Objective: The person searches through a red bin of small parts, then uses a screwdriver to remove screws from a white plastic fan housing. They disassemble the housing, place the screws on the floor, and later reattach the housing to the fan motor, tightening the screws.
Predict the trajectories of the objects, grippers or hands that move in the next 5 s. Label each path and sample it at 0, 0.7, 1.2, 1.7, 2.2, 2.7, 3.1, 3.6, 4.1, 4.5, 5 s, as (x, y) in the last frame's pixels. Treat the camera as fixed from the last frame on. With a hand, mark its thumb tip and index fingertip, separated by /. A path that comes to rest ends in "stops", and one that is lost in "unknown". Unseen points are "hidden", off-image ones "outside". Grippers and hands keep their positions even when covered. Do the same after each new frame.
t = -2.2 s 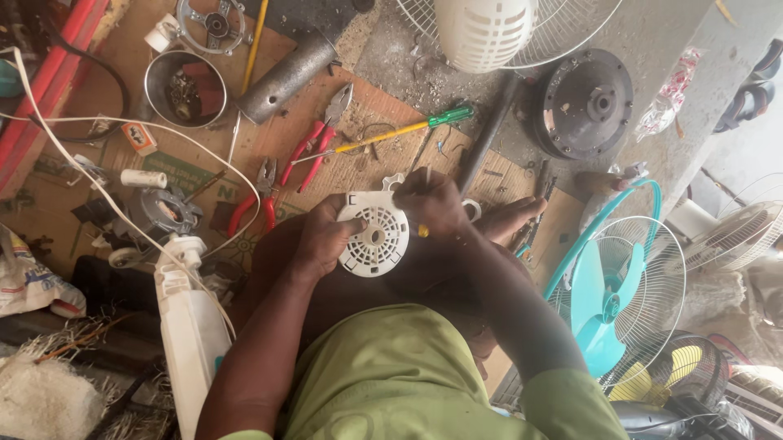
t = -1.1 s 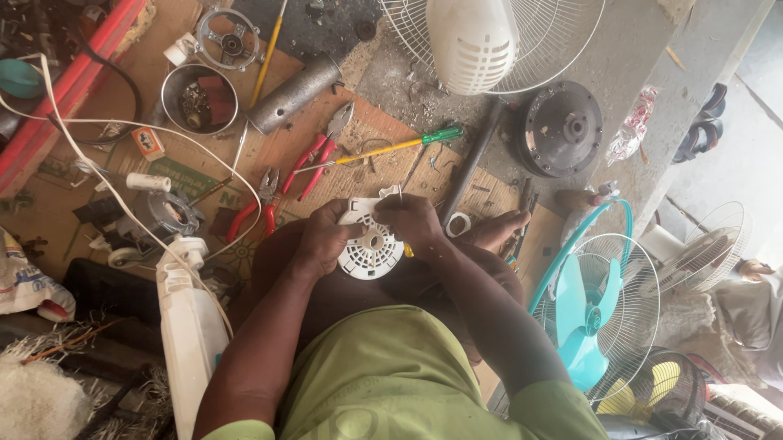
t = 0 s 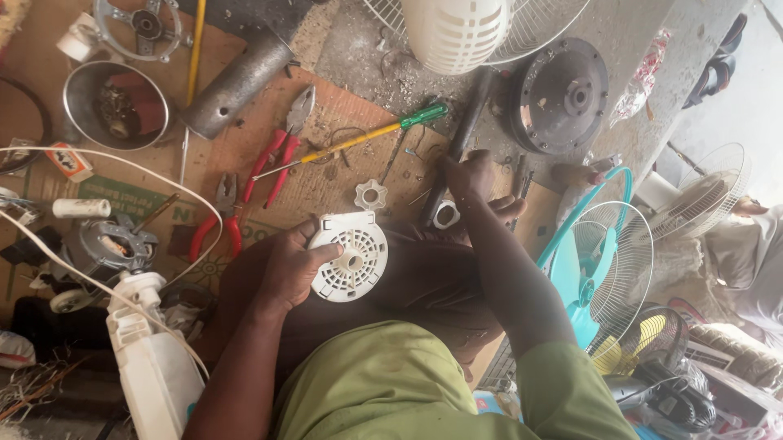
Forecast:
small yellow-handled screwdriver: hidden hidden (461, 175) (454, 166) (468, 182) (397, 227) (388, 215) (391, 223) stops
hammer with dark metal handle: (464, 137) (514, 145) (496, 155) stops
left hand: (339, 249)/(342, 227) (336, 248)/(339, 227) (334, 248)/(337, 225) (336, 248)/(339, 227) (337, 245)/(340, 224) (341, 240)/(344, 216) (341, 237)/(346, 213) stops
right hand: (440, 154)/(470, 156) (514, 186)/(527, 175) (440, 172)/(444, 168) (431, 160)/(439, 168) (448, 160)/(450, 159) (365, 225)/(368, 214) (361, 225)/(367, 214) (359, 222)/(366, 210) (366, 229)/(360, 212) (369, 232)/(365, 223) (370, 224)/(370, 221)

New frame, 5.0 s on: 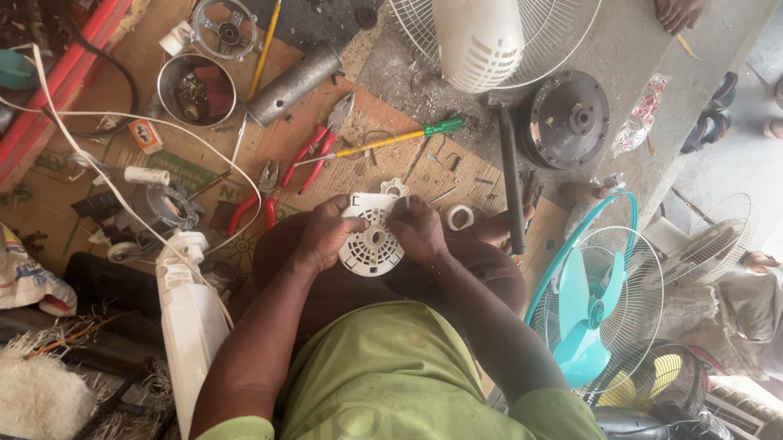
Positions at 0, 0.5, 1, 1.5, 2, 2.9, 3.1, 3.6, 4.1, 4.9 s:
round white plastic fan housing cover: (371, 236) (370, 237) (382, 229) (399, 225) (391, 228) (402, 224) (389, 231) (374, 232) (359, 229) (348, 215)
small yellow-handled screwdriver: (409, 220) (410, 220) (435, 225) (425, 233) (421, 260) (430, 242) (436, 250) (431, 253) (389, 242) (378, 235)
left hand: (365, 223)/(370, 206) (364, 224)/(369, 205) (368, 214)/(362, 187) (398, 206)/(403, 206) (369, 219)/(378, 210) (390, 219)/(396, 200) (384, 225)/(381, 205) (376, 222)/(370, 212) (362, 218)/(354, 209) (359, 204)/(353, 192)
right hand: (390, 220)/(390, 217) (390, 226)/(385, 217) (405, 219)/(411, 209) (398, 229)/(403, 220) (420, 268)/(417, 256) (432, 246)/(429, 237) (424, 244)/(417, 243) (411, 248)/(411, 234) (393, 235)/(387, 235) (372, 229)/(372, 242)

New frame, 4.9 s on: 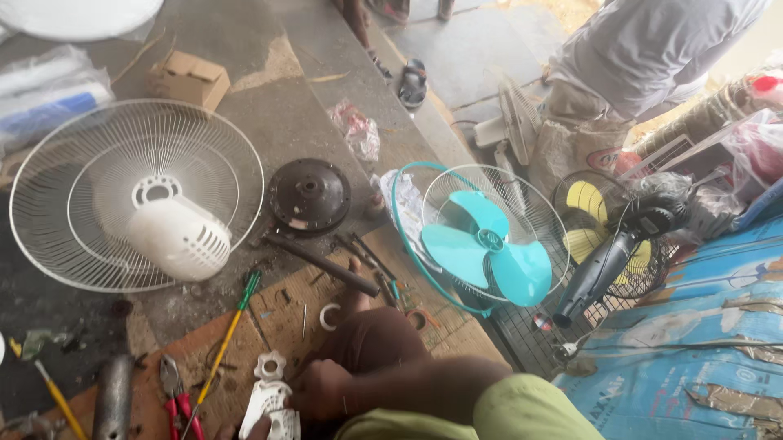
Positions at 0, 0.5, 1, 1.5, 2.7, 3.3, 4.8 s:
round white plastic fan housing cover: (273, 413) (266, 417) (277, 418) (278, 419) (285, 418) (284, 422) (282, 430)
left hand: (269, 398)/(259, 395) (276, 407)/(265, 404) (269, 410)/(260, 411) (272, 412)/(261, 414) (278, 413)/(271, 412) (278, 418)/(272, 414) (278, 425)/(272, 421)
right hand: (289, 405)/(302, 411) (292, 419)/(290, 410) (291, 411)/(286, 402) (294, 405)/(297, 401) (302, 393)/(309, 393) (301, 398)/(311, 401) (302, 419)/(303, 405)

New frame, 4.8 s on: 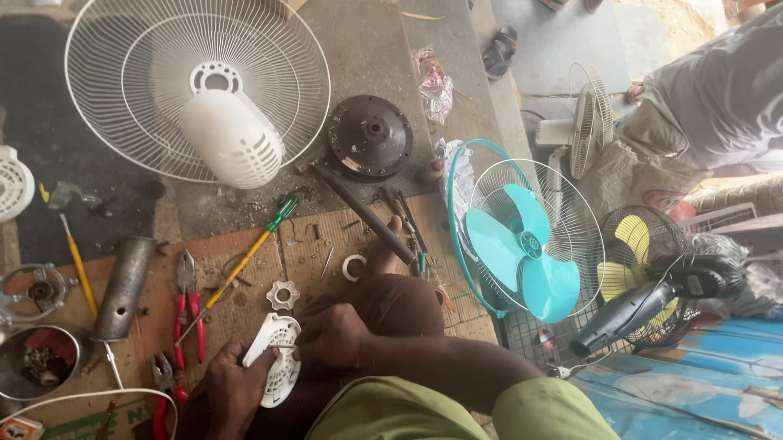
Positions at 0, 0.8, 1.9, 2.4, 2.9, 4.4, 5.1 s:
round white plastic fan housing cover: (278, 357) (283, 351) (284, 349) (284, 344) (286, 345) (343, 274) (302, 298)
small yellow-handled screwdriver: (302, 348) hidden (306, 337) (307, 329) (310, 327) hidden hidden
left hand: (275, 351)/(270, 345) (280, 352)/(265, 348) (281, 345)/(270, 340) (279, 337)/(269, 332) (282, 339)/(272, 337) (300, 284)/(318, 266) (285, 326)/(291, 315)
right hand: (301, 354)/(305, 341) (312, 350)/(318, 344) (303, 335)/(313, 336) (304, 338)/(307, 328) (311, 331)/(307, 328) (347, 214)/(344, 207) (328, 271)/(332, 281)

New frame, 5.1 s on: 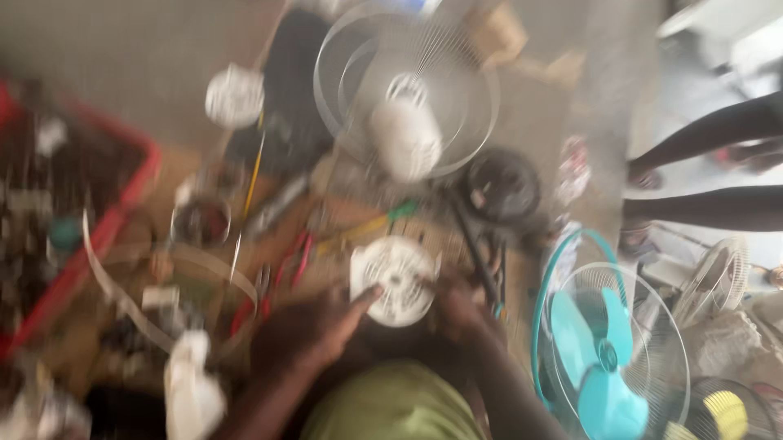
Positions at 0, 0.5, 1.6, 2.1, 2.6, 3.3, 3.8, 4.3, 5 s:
round white plastic fan housing cover: (394, 281) (436, 275) (436, 284) (420, 287) (448, 322) (449, 364) (405, 376) (480, 129) (366, 153)
small yellow-handled screwdriver: hidden (473, 291) (471, 296) hidden hidden hidden (434, 357) (483, 207) (442, 203)
fan motor on white stand with teal buttons: (190, 381) (190, 381) (138, 427) outside (121, 419) (267, 313) (265, 301) (301, 314) (346, 343)
left hand: (376, 294)/(379, 289) (149, 348)/(138, 366) (187, 329)/(197, 330) (15, 344)/outside unknown
right hand: (424, 271)/(420, 282) (463, 279)/(454, 268) (464, 283)/(455, 271) (449, 299)/(442, 278) (485, 288)/(471, 292) (457, 335)/(429, 330) (432, 365)/(415, 343) (490, 163)/(488, 119) (408, 172)/(402, 125)

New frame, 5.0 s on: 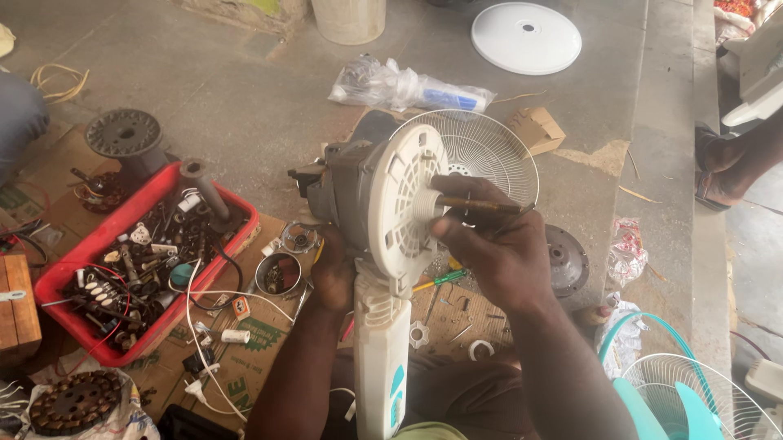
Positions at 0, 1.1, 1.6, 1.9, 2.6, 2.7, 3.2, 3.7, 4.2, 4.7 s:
round white plastic fan housing cover: (409, 205) (393, 241) (357, 243) (351, 223) (346, 221) (345, 222) (343, 223) (343, 223) (334, 226) (325, 236)
small yellow-handled screwdriver: (465, 244) hidden hidden hidden hidden hidden hidden hidden (520, 264) (461, 325)
fan motor on white stand with teal buttons: (380, 306) (368, 269) (343, 271) (359, 288) (363, 291) (362, 290) (361, 290) (363, 289) (382, 262) (384, 244)
left hand: (324, 230)/(370, 206) (358, 278)/(365, 237) (287, 271)/(257, 223) (353, 235)/(335, 186) (338, 229)/(329, 185) (336, 229)/(328, 185) (337, 227)/(324, 189) (336, 229)/(323, 190) (339, 258)/(327, 217) (334, 265)/(325, 228)
right hand: (438, 219)/(436, 188) (427, 256)/(417, 234) (383, 263)/(375, 240) (372, 258)/(370, 229) (352, 258)/(361, 222) (350, 259)/(358, 223) (349, 260)/(356, 224) (346, 257)/(353, 222) (493, 274)/(490, 266) (443, 317)/(453, 320)

